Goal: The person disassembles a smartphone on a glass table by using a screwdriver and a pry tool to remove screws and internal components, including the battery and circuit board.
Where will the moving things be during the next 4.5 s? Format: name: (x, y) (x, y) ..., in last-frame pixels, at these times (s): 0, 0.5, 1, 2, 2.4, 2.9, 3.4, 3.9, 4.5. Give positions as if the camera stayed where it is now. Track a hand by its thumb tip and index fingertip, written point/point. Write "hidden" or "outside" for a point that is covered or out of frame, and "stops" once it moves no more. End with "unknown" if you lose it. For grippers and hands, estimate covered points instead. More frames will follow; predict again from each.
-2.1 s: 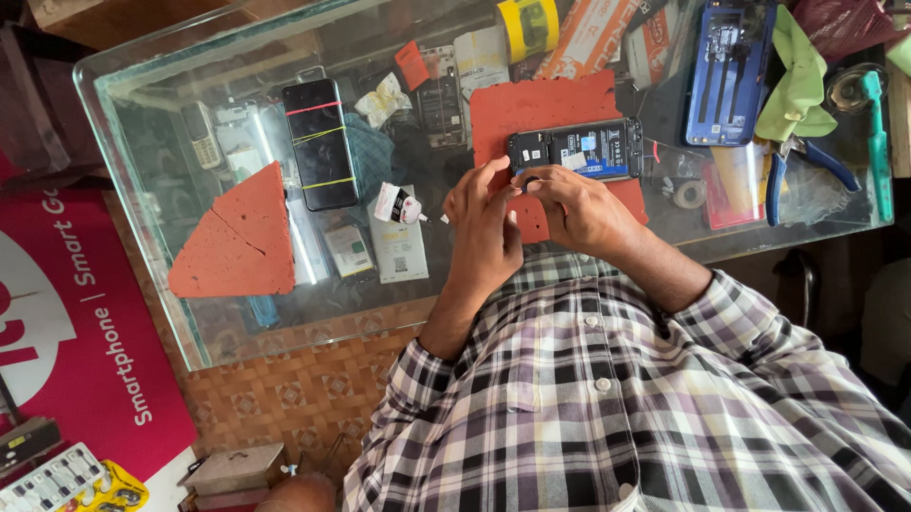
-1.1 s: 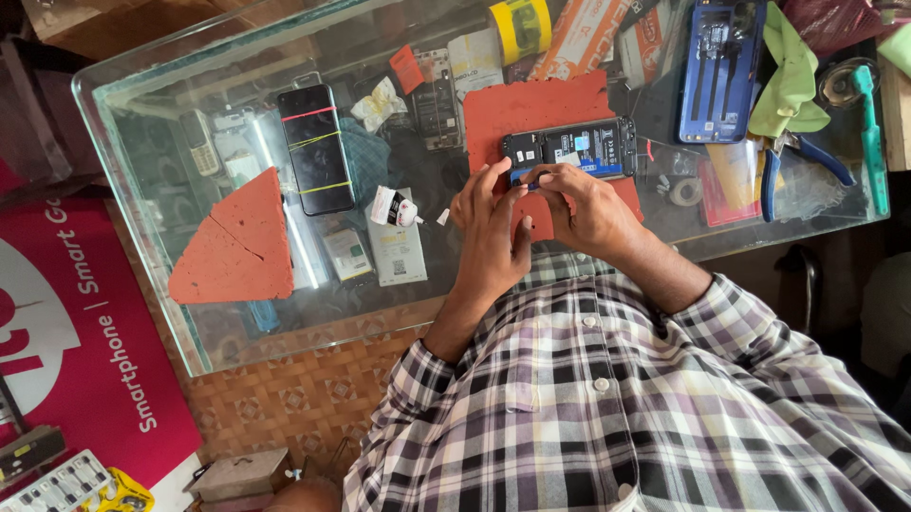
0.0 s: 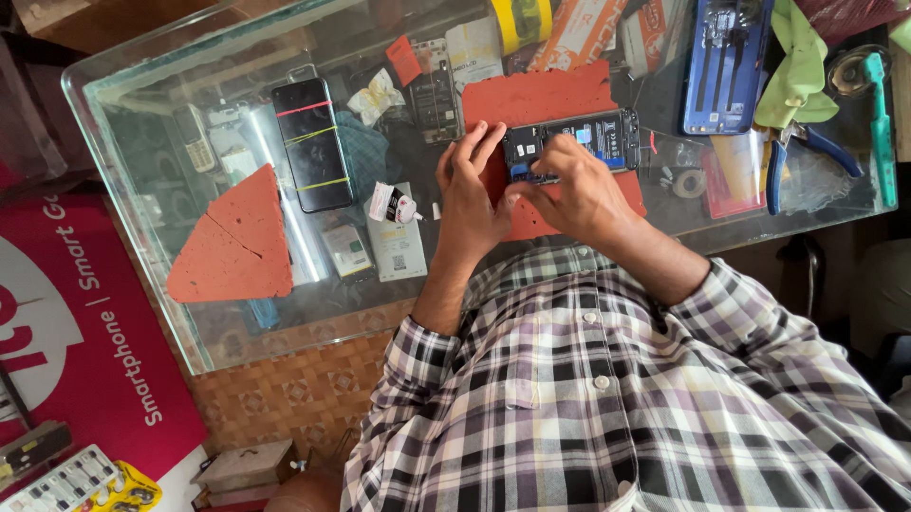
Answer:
blue precision screwdriver: (541, 178) (534, 184) hidden hidden hidden outside outside outside outside
left hand: (521, 183)/(497, 128) (518, 186)/(501, 127) (522, 181)/(501, 127) (523, 182)/(492, 134) (525, 178)/(492, 133) (531, 187)/(503, 139) (530, 186)/(505, 134) (472, 195)/(478, 207) (470, 208)/(478, 206)
right hand: (519, 193)/(542, 164) (521, 202)/(539, 187) (522, 201)/(545, 176) (530, 199)/(523, 193) (535, 195)/(527, 193) (666, 3)/(685, 3) outside outside (668, 9)/outside

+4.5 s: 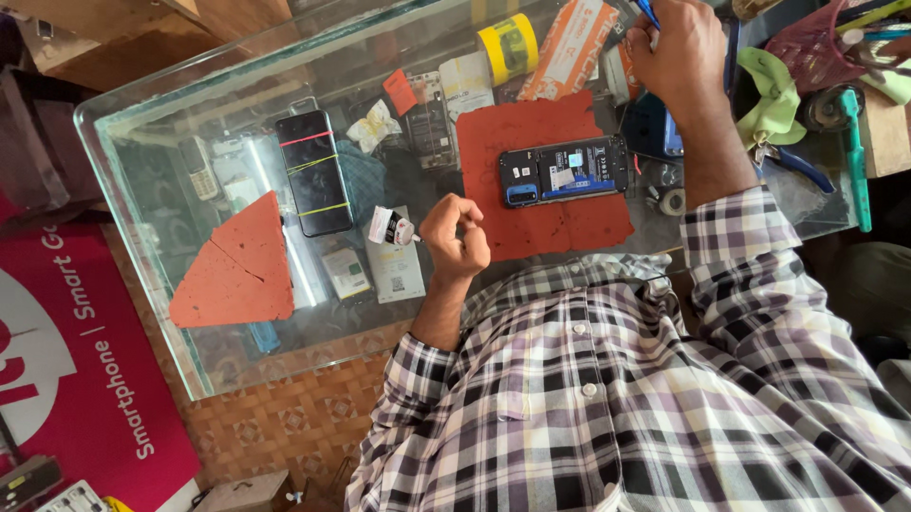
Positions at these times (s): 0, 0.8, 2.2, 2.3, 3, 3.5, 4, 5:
blue precision screwdriver: (648, 13) (637, 26) (565, 124) (549, 187) (561, 225) (610, 232) (588, 250) (523, 169)
left hand: (465, 222)/(472, 220) (514, 236)/(518, 243) (511, 218)/(503, 202) (528, 228)/(516, 209) (543, 247)/(537, 237) (546, 244)/(545, 235) (547, 243)/(542, 234) (490, 202)/(503, 170)
right hand: (641, 36)/(650, 21) (633, 36)/(637, 28) (565, 139)/(579, 137) (538, 201)/(552, 192) (556, 239)/(556, 241) (589, 236)/(637, 217) (568, 255)/(616, 246) (531, 171)/(526, 160)

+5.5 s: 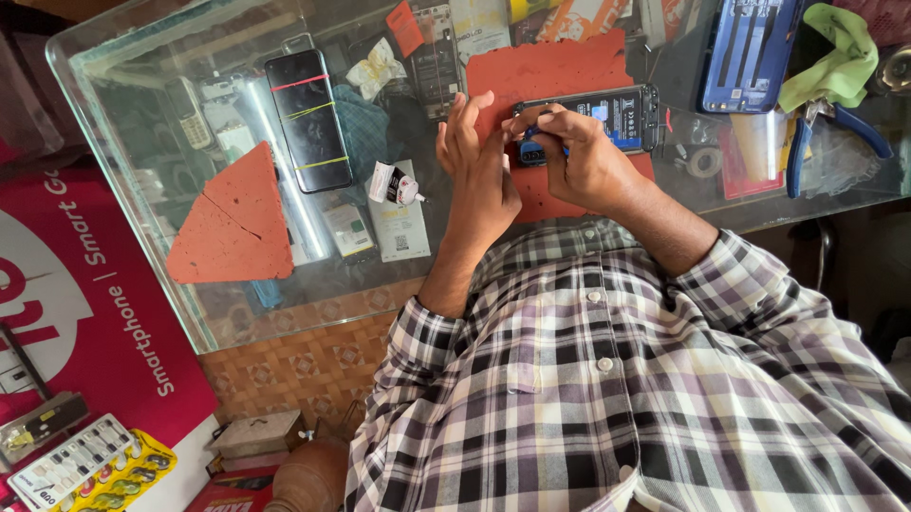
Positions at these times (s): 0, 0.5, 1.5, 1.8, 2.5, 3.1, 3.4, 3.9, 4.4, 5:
blue precision screwdriver: (537, 129) (527, 131) (544, 135) (532, 137) (648, 23) (568, 144) (569, 170) (614, 154) (595, 165) (588, 160)
left hand: (497, 162)/(511, 136) (511, 159)/(502, 115) (522, 165)/(498, 109) (520, 169)/(499, 107) (527, 164)/(493, 115) (550, 177)/(539, 161) (545, 187)/(544, 180) (548, 180)/(543, 173) stops
right hand: (543, 133)/(541, 119) (521, 158)/(538, 125) (509, 142)/(534, 114) (508, 155)/(526, 122) (647, 29)/(659, 26) (562, 151)/(578, 145) (549, 182)/(576, 178) (595, 157)/(667, 126) (579, 174)/(625, 161) (578, 173)/(617, 147)

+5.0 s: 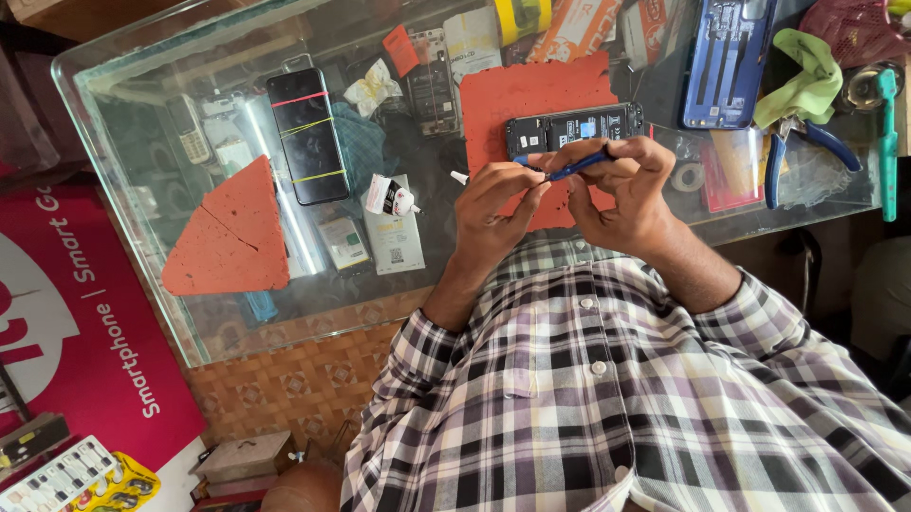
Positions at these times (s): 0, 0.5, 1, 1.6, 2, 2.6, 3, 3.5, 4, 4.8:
blue phone back cover: (727, 60) (727, 60) (727, 60) (727, 60) (727, 60) (727, 60) (727, 60) (727, 60) (738, 66) (652, 49)
blue precision screwdriver: (581, 164) (540, 111) (525, 103) (519, 103) (525, 96) (516, 99) (520, 99) (539, 74) (798, 41) (767, 59)
left hand: (545, 186)/(538, 179) (516, 133)/(518, 126) (496, 148)/(517, 121) (494, 140)/(500, 119) (510, 141)/(504, 132) (520, 151)/(507, 128) (519, 148)/(506, 128) (523, 143)/(503, 120) (554, 186)/(536, 121) (529, 195)/(506, 137)
right hand: (571, 177)/(607, 150) (547, 117)/(562, 92) (537, 107)/(544, 85) (527, 120)/(543, 88) (513, 113)/(536, 73) (513, 119)/(531, 77) (513, 112)/(528, 76) (526, 93)/(545, 48) (762, 79)/(781, 65) (666, 72)/(682, 65)

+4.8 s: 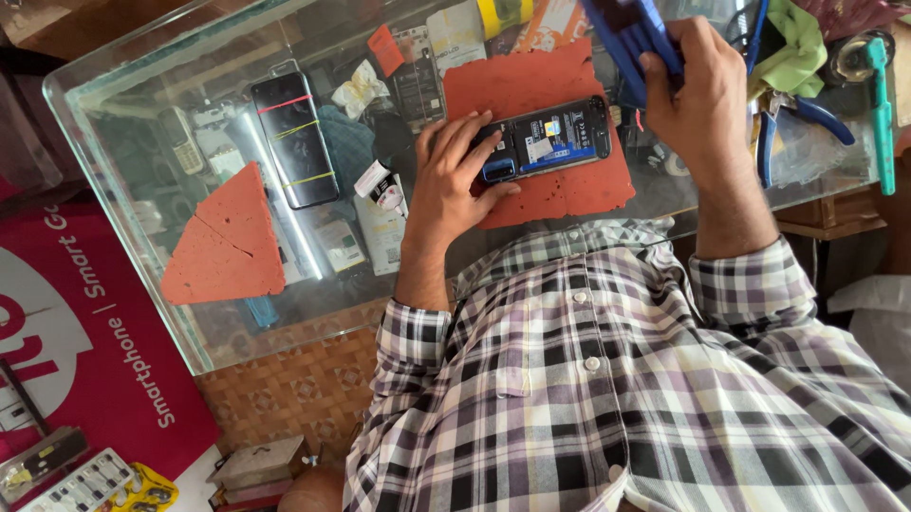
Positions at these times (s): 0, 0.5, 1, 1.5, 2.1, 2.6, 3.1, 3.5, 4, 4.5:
smartphone with removable back: (544, 139) (545, 139) (537, 140) (542, 139) (541, 137) (563, 127) (567, 123) (539, 154) (522, 141) (542, 146)
blue phone back cover: (633, 37) (558, 85) (535, 140) (541, 139) (540, 136) (562, 124) (567, 119) (539, 152) (523, 136) (545, 143)
left hand: (520, 191)/(494, 134) (526, 184)/(475, 99) (501, 187)/(490, 134) (506, 184)/(494, 132) (493, 149)/(502, 127) (531, 144)/(537, 117) (530, 140)/(530, 116) (554, 165)/(544, 133) (479, 159)/(478, 128) (525, 157)/(527, 137)
right hand: (652, 59)/(668, 51) (610, 105)/(578, 88) (569, 178)/(536, 151) (568, 181)/(538, 140) (568, 142)/(570, 129) (589, 131)/(600, 100) (602, 122)/(612, 97) (567, 148)/(580, 131) (564, 153)/(572, 120) (583, 146)/(583, 127)

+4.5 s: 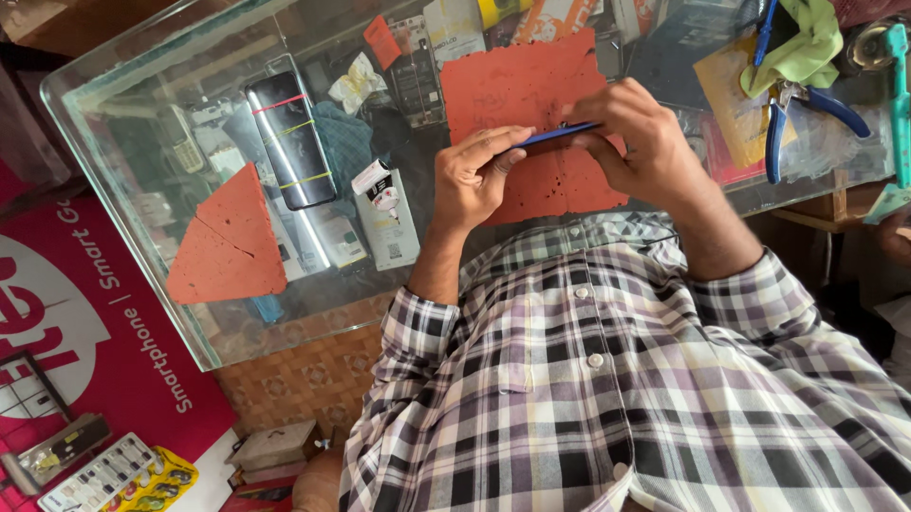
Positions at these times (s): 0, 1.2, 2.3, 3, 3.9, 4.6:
blue phone back cover: (544, 137) (536, 114) (540, 126) (535, 130) (537, 129) (542, 96)
left hand: (524, 151)/(526, 130) (499, 134)/(499, 117) (564, 123)/(559, 100) (568, 125)/(556, 105) (562, 126)/(558, 102) (546, 169)/(550, 194)
right hand: (584, 138)/(584, 118) (645, 146)/(644, 120) (628, 100)/(625, 99) (615, 98)/(590, 96) (628, 112)/(594, 99) (596, 123)/(605, 110)

